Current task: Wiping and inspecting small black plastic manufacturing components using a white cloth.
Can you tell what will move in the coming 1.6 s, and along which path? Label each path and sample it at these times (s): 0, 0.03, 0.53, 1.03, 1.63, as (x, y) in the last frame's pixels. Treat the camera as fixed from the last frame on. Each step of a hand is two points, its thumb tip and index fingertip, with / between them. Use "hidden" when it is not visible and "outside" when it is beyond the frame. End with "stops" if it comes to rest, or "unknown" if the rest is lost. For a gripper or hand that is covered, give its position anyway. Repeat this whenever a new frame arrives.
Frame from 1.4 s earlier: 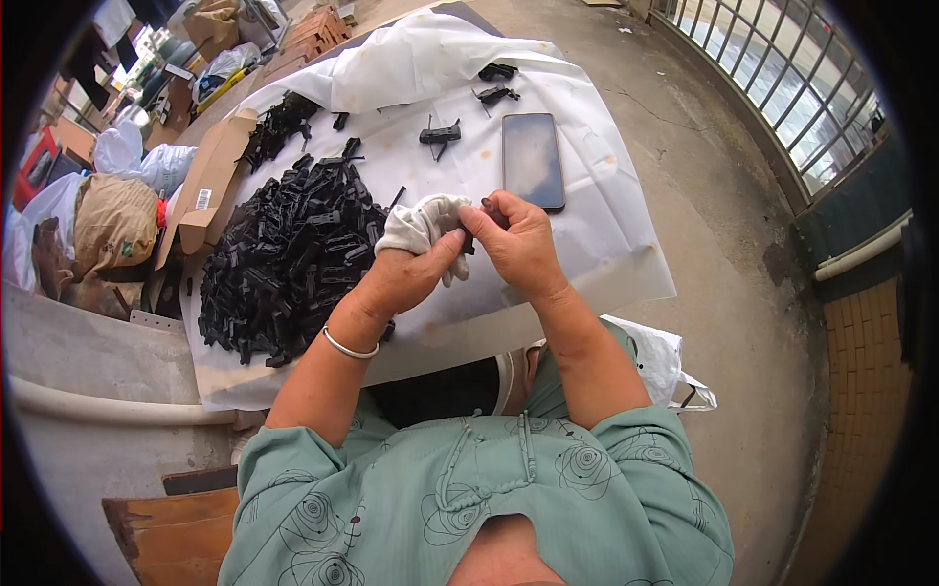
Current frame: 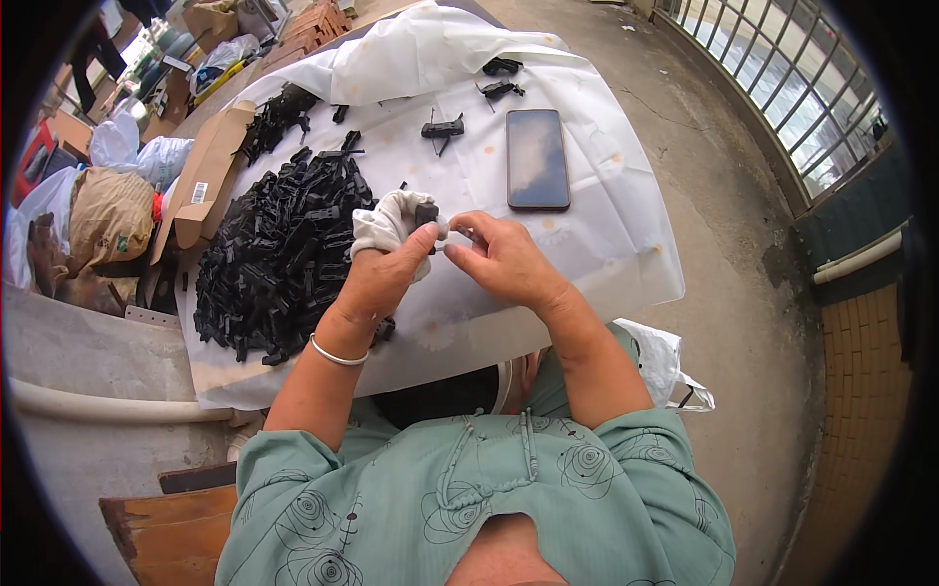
white cloth: (387, 223) (388, 221) (400, 235) (399, 240) (411, 124)
left hand: (434, 224)/(429, 201) (429, 222)/(425, 201) (434, 246)/(450, 228) (434, 245)/(438, 223) (429, 128)/(433, 118)
right hand: (457, 242)/(458, 239) (454, 251)/(455, 241) (449, 237)/(457, 241) (436, 232)/(446, 248) (434, 243)/(455, 255)

